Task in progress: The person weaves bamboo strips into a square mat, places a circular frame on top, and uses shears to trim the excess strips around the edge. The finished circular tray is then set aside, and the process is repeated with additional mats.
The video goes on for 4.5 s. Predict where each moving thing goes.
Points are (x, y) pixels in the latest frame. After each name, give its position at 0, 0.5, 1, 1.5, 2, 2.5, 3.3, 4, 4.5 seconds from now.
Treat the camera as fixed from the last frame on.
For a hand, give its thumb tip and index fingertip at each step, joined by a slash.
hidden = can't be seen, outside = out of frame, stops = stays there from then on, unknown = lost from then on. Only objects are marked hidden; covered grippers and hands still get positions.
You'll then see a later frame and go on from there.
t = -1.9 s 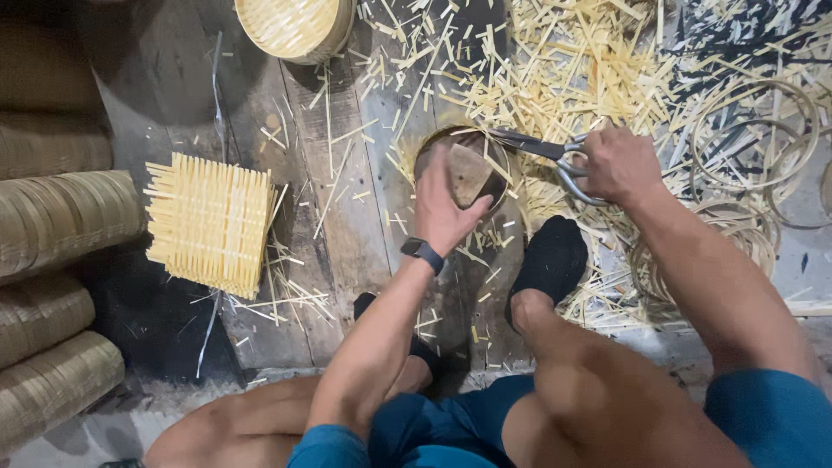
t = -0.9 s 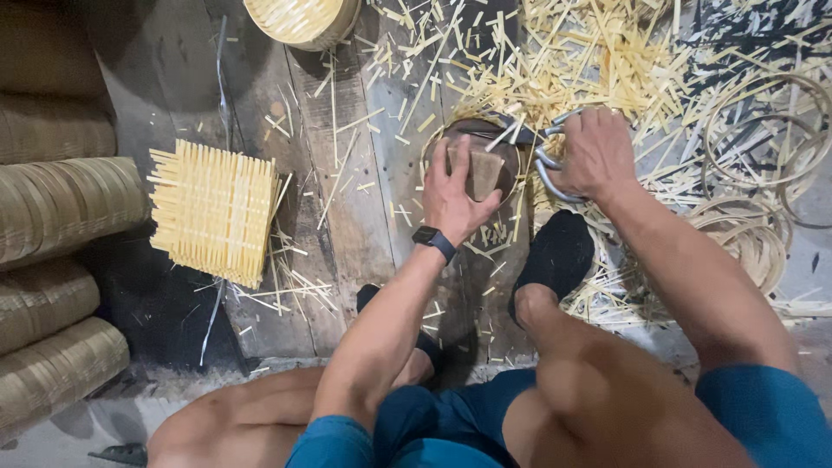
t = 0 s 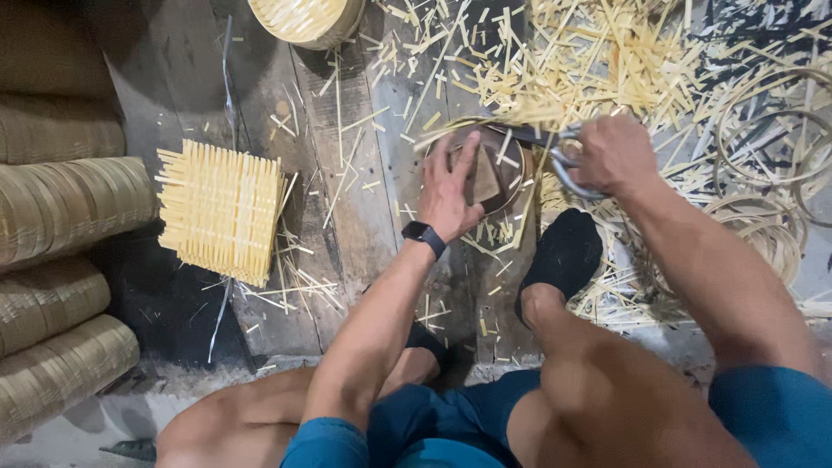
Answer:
large metal shears: (549, 139) (562, 144) (562, 146) (628, 112) stops
round wooden mold with block handle: (477, 169) (475, 166) (483, 172) (487, 176) (487, 176) (496, 184) (489, 179) (592, 144) (612, 158)
round woven bamboo tray: (476, 170) (475, 169) (483, 174) (483, 174) (491, 176) (496, 184) (489, 183) (459, 183) (387, 74)
left hand: (479, 208)/(475, 132) (490, 208)/(491, 135) (484, 212)/(513, 152) (470, 139)/(467, 129) (478, 136)/(476, 123) (458, 197)/(460, 204) (460, 209)/(461, 206) (417, 155)/(411, 152) (391, 144)/(400, 118)
right hand: (567, 153)/(601, 157) (588, 155)/(602, 149) (586, 156)/(603, 150) (595, 156)/(628, 124) (531, 163)/(540, 163) (542, 185)/(542, 185) (544, 188)/(561, 177) (583, 164)/(640, 123) (599, 206)/(645, 184)

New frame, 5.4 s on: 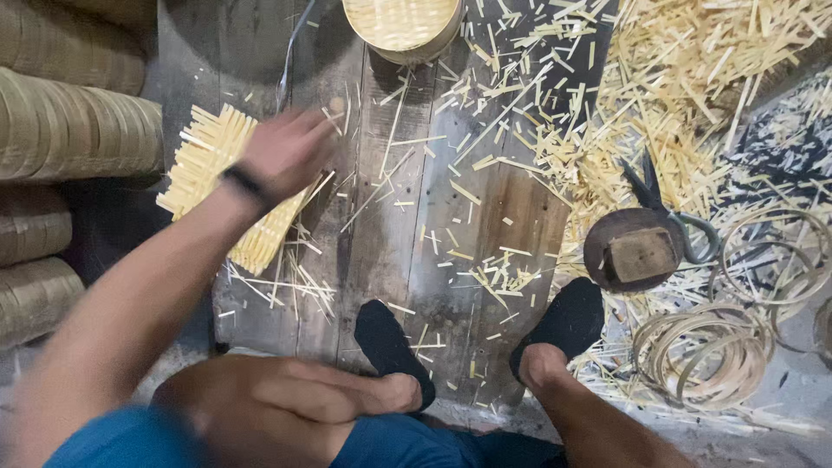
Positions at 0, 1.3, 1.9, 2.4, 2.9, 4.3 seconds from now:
round wooden mold with block handle: (633, 251) (622, 257) (552, 226) (550, 254) (515, 235) hidden
woven bamboo mat: (230, 190) (230, 190) (230, 190) (230, 190) (228, 199) (482, 230)
left hand: (332, 145)/(338, 114) (201, 451)/outside (228, 448)/(235, 447) (223, 365)/(226, 357) (198, 237)/(201, 242) (437, 265)/(441, 261)
right hand: (518, 349)/(547, 337) (601, 285)/(641, 261) (571, 214)/(564, 209) (564, 292)/(568, 253) (541, 274)/(538, 277) (530, 248)/(543, 237)

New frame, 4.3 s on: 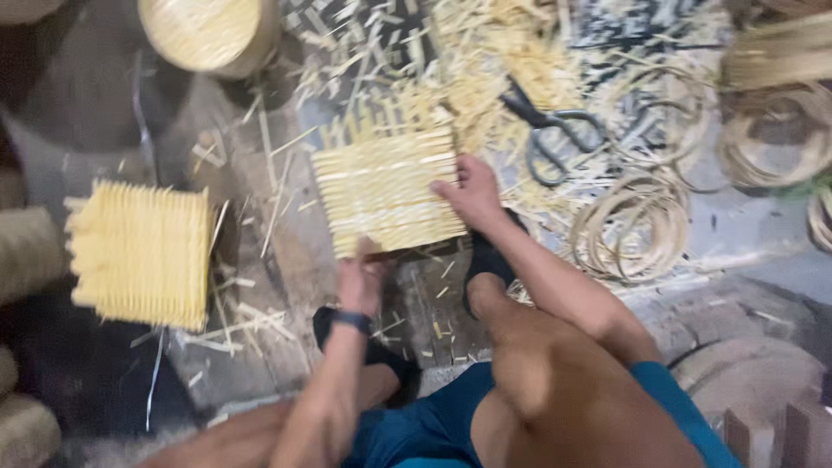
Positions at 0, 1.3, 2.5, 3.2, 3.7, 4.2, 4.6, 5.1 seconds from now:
thin bamboo hoop: hidden (511, 224) (437, 250) (393, 238) (396, 202) stops
left hand: (365, 234)/(370, 231) (454, 186)/(471, 181) (390, 198)/(388, 219) (322, 199)/(332, 219) (349, 208)/(346, 195) (349, 200)/(343, 189) (352, 201)/(345, 190) (355, 203)/(348, 194)
right hand: (435, 185)/(444, 170) (502, 178)/(511, 160) (473, 185)/(490, 212) (461, 227)/(463, 223) (436, 184)/(444, 175) (436, 179)/(443, 170) (442, 178)/(447, 170) (439, 183)/(444, 176)

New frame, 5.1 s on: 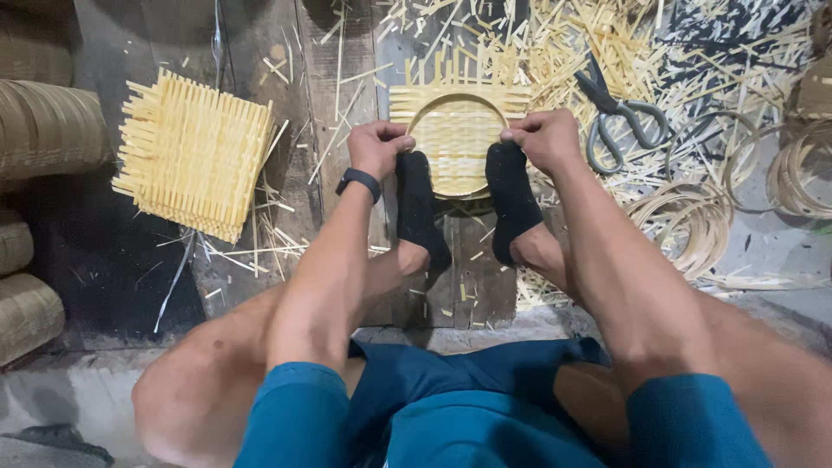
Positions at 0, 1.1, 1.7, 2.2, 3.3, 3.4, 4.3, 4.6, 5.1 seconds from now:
large metal shears: (608, 107) (608, 107) (608, 107) (608, 107) (608, 112) (609, 119) (564, 124) (560, 124) (558, 121)
round wooden mold with block handle: hidden hidden hidden hidden (488, 105) (497, 100) (490, 130) stops
woven bamboo mat: (459, 137) (465, 132) (463, 129) (456, 141) (488, 102) (496, 97) (490, 132) stops
left hand: (410, 142)/(405, 131) (458, 82)/(457, 79) (424, 87)/(410, 80) (411, 117)/(408, 121) (496, 149)/(481, 97) (502, 148)/(488, 100) (492, 172)/(478, 103) (477, 177)/(490, 106) (496, 160)/(471, 102)
right hand: (504, 135)/(510, 129) (468, 74)/(471, 74) (431, 76)/(445, 80) (461, 54)/(466, 59) (605, 168)/(619, 147) (600, 175)/(608, 163) (573, 140)/(599, 128) (572, 136)/(595, 126) (566, 139)/(593, 120)

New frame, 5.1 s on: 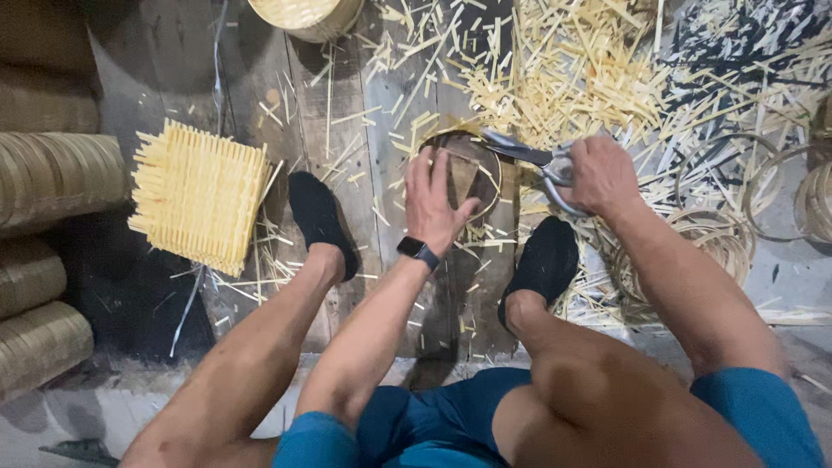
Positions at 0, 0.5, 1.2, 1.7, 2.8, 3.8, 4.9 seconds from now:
large metal shears: (542, 159) (540, 155) (550, 167) (564, 180) (543, 159) (577, 147) (608, 137)
round wooden mold with block handle: (460, 175) (470, 179) (470, 169) (471, 171) (481, 176) (477, 173) (490, 189)
woven bamboo mat: (460, 177) (470, 180) (470, 170) (471, 172) (480, 175) (478, 174) (492, 189)
left hand: (472, 203)/(441, 150) (469, 208)/(459, 154) (501, 189)/(451, 151) (504, 187)/(449, 158) (477, 213)/(479, 148) (465, 210)/(483, 153) (490, 143)/(489, 136)
right hand: (550, 177)/(579, 157) (545, 180)/(577, 157) (551, 195)/(585, 169) (564, 200)/(587, 198) (562, 176)/(586, 166) (568, 172)/(606, 172) (527, 167)/(531, 172)

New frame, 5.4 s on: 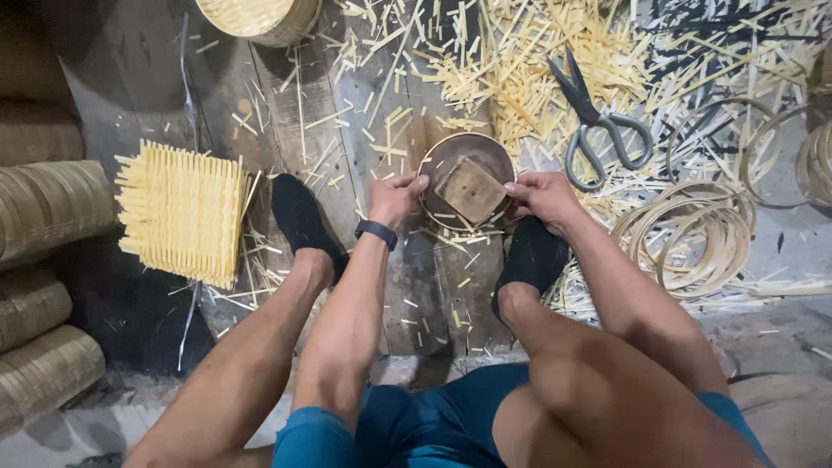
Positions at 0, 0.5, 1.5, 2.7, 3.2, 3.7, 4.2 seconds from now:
round wooden mold with block handle: (468, 183) (463, 167) (502, 186) (547, 175) (499, 187) (440, 175) (423, 180)
woven bamboo mat: (468, 183) (466, 167) (440, 182) outside outside stops
left hand: (426, 180)/(422, 179) (442, 203)/(451, 207) (397, 156)/(411, 167) (256, 30)/(261, 12) (275, 30)/(266, 5) (401, 173)/(398, 158) (245, 199)/(192, 179)
right hand: (508, 186)/(508, 195) (506, 192)/(507, 197) (519, 174)/(519, 159) (566, 175)/(568, 168) (517, 177)/(520, 155) (462, 167)/(464, 160) (447, 182)/(451, 175)

